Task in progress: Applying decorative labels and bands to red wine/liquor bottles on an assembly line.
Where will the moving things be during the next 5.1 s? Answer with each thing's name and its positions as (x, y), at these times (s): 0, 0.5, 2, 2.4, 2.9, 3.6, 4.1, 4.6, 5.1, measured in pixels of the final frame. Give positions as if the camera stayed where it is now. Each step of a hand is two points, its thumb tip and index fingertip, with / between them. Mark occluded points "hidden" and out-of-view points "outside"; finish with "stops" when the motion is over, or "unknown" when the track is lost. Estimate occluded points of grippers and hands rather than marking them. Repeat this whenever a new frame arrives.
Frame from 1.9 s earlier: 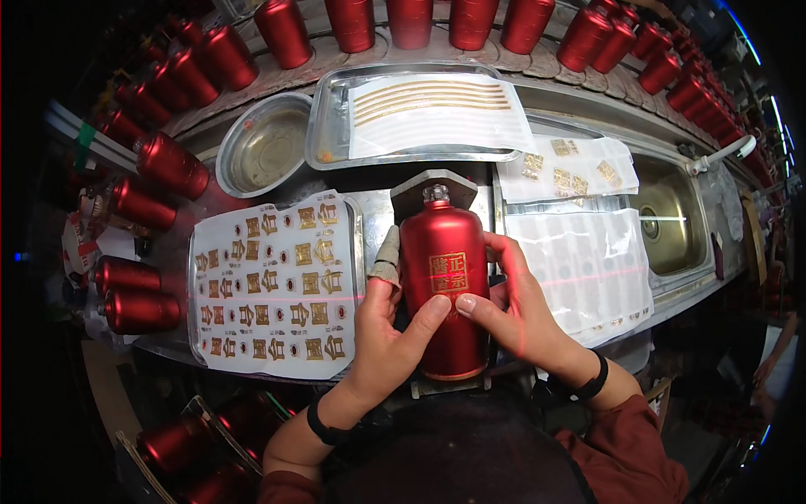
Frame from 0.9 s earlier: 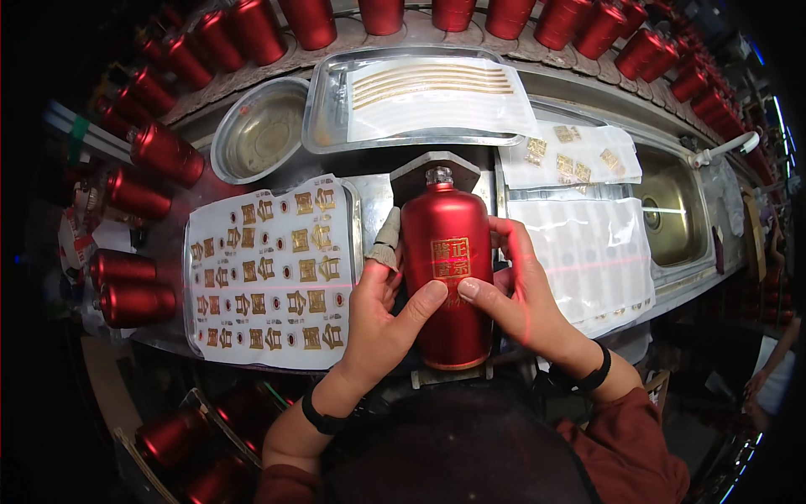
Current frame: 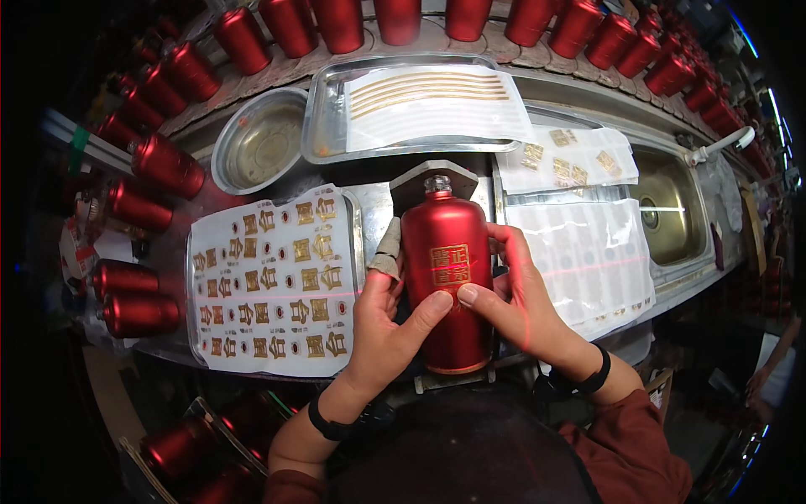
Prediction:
small blue squeegee: hidden (552, 268) (470, 257) (448, 383) hidden hidden hidden hidden hidden
left hand: (446, 296)/(403, 228) (452, 303)/(410, 230) (409, 284)/(410, 231) (380, 257)/(387, 222) (456, 174)/(427, 175) unknown
right hand: (463, 288)/(481, 228) (551, 204)/(528, 206) (478, 310)/(478, 304) (474, 369)/(468, 368) (475, 343)/(499, 267) (452, 362)/(430, 296) (423, 297)/(398, 238) (428, 326)/(402, 259) (418, 380)/(386, 327)

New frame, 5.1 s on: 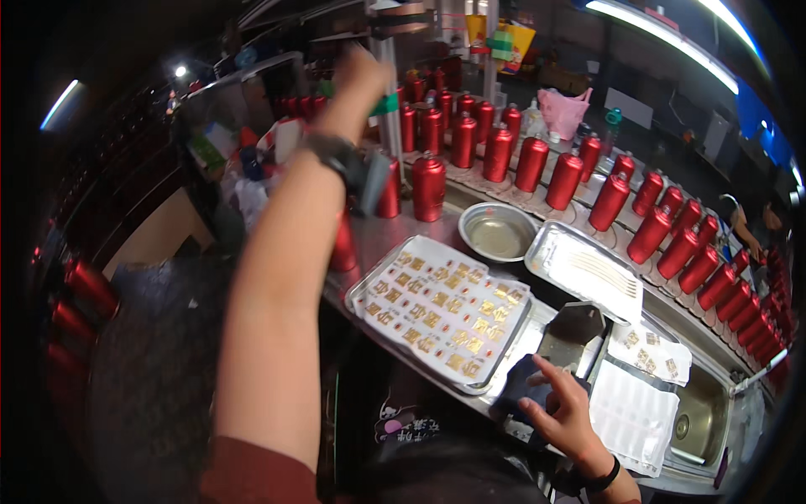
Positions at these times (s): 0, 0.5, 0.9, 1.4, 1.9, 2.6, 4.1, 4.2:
red embossed bottle: (343, 244) (343, 244) (345, 238) (376, 236) (551, 373) (560, 373) (561, 363) (561, 363)
left hand: (395, 67)/(365, 63) (427, 163)/(405, 149) (356, 195)/(324, 182) (376, 214)/(351, 197) (573, 321)/(567, 320) (597, 345)/(579, 329) (498, 327)/(493, 321) (498, 329)/(494, 322)
right hand: (528, 404)/(544, 355) (588, 407)/(603, 383) (588, 394)/(599, 372) (581, 401)/(593, 374) (534, 425)/(578, 367) (546, 426)/(587, 376) (578, 444)/(589, 436) (579, 444)/(590, 436)

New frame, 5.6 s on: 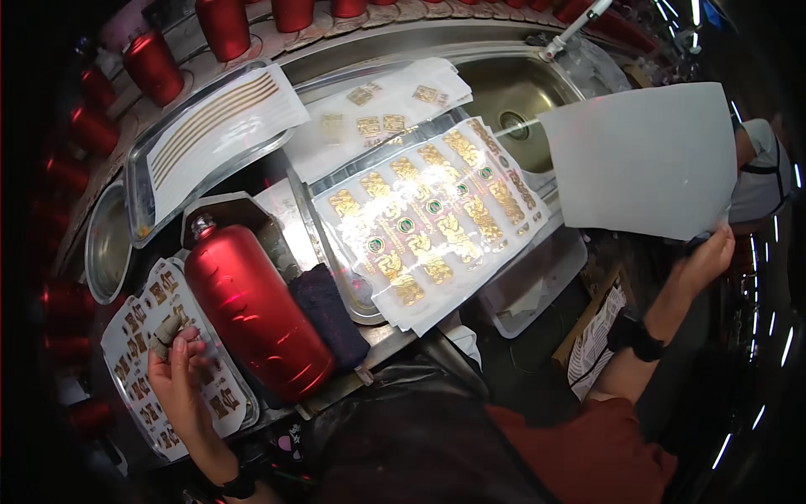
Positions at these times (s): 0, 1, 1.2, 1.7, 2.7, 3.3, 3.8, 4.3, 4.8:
sheets of gold and green decals: (431, 223) (431, 223) (427, 216) (426, 202) (419, 216) stops
gold two-character decal: hidden hidden hidden hidden hidden hidden hidden (115, 340) (214, 398)
left hand: (174, 339)/(174, 326) (167, 351)/(163, 335) (181, 356)/(176, 336) (206, 354)/(201, 335) (219, 351)/(214, 334) (182, 358)/(173, 343) (129, 322)/(118, 317) (122, 334)/(117, 333) (191, 383)/(178, 335)
right hand: (724, 222)/(719, 215) (537, 243)/(541, 211) (452, 299)/(426, 276) (460, 272)/(441, 256) (440, 300)/(413, 276) (443, 302)/(425, 260) (420, 274)/(408, 249) (385, 288)/(366, 263) (320, 305)/(311, 272)

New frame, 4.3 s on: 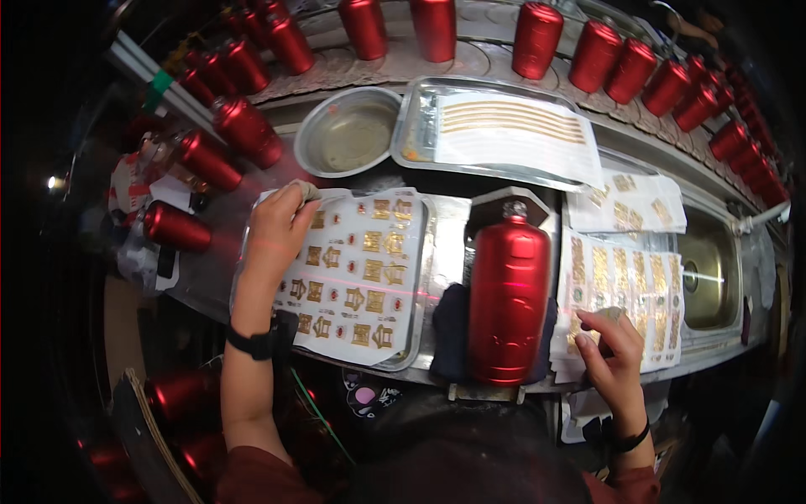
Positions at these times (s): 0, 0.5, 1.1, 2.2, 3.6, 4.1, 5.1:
gold two-character decal: (302, 204) (485, 344) (507, 293) stops
left hand: (316, 206)/(310, 201) (457, 317)/(509, 280) (510, 244)/(533, 213) (523, 241)/(539, 202) (504, 325)/(468, 244) (511, 324)/(469, 244) (501, 316)/(466, 246)
right hand: (580, 340)/(583, 315) (550, 323)/(552, 296) (514, 325)/(549, 255) (513, 314)/(548, 253) (519, 324)/(548, 255) (518, 319)/(547, 254) (522, 314)/(547, 255)

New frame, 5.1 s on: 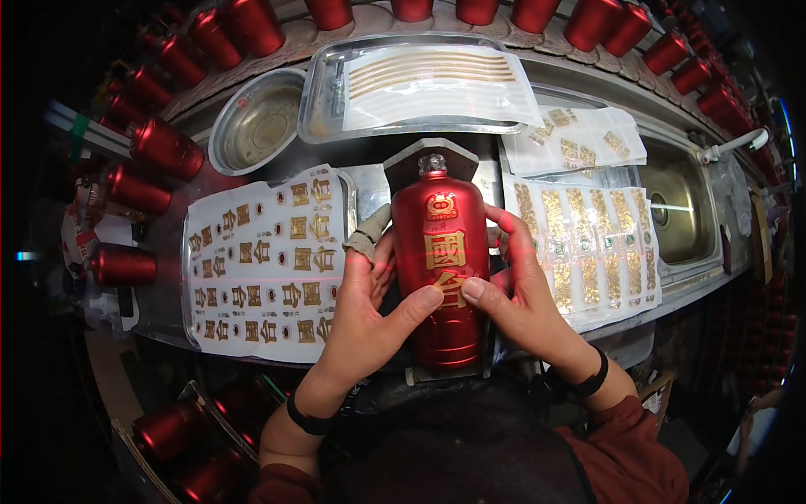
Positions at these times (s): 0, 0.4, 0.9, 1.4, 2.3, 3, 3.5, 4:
left hand: (436, 291)/(390, 217) (437, 288)/(391, 213) (434, 244)/(404, 197) (437, 231)/(409, 196) (430, 205)/(415, 178) (435, 196)/(425, 179) (437, 211)/(418, 181) (432, 235)/(403, 190)
right hand: (464, 284)/(487, 210) (464, 282)/(488, 207) (457, 245)/(477, 189) (456, 231)/(471, 190) (458, 203)/(459, 187) (451, 202)/(458, 183) (452, 215)/(457, 184) (454, 237)/(461, 177)

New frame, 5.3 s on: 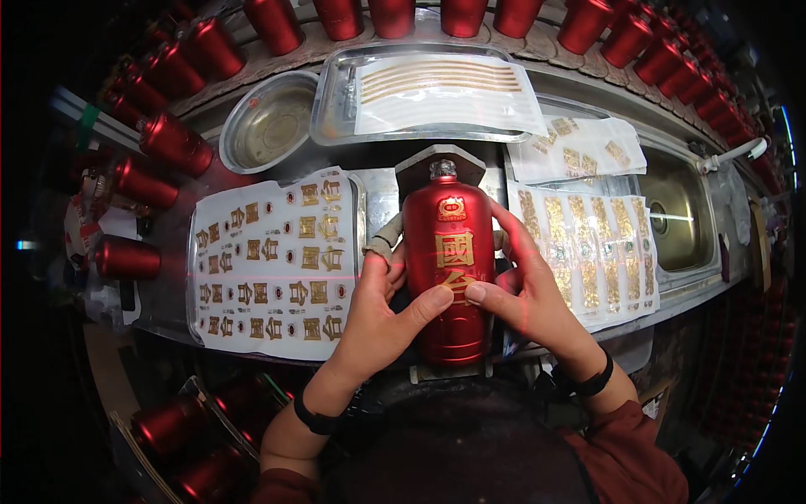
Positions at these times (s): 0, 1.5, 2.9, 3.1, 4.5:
small blue squeegee: hidden hidden (450, 251) (443, 333) (528, 272)
left hand: (447, 290)/(412, 231) (454, 299)/(412, 226) (440, 297)/(412, 247) (417, 293)/(401, 236) (452, 298)/(463, 261)
right hand: (467, 291)/(493, 202) (476, 278)/(490, 208) (474, 272)/(470, 252) (463, 355)/(450, 340) (521, 254)/(532, 246)

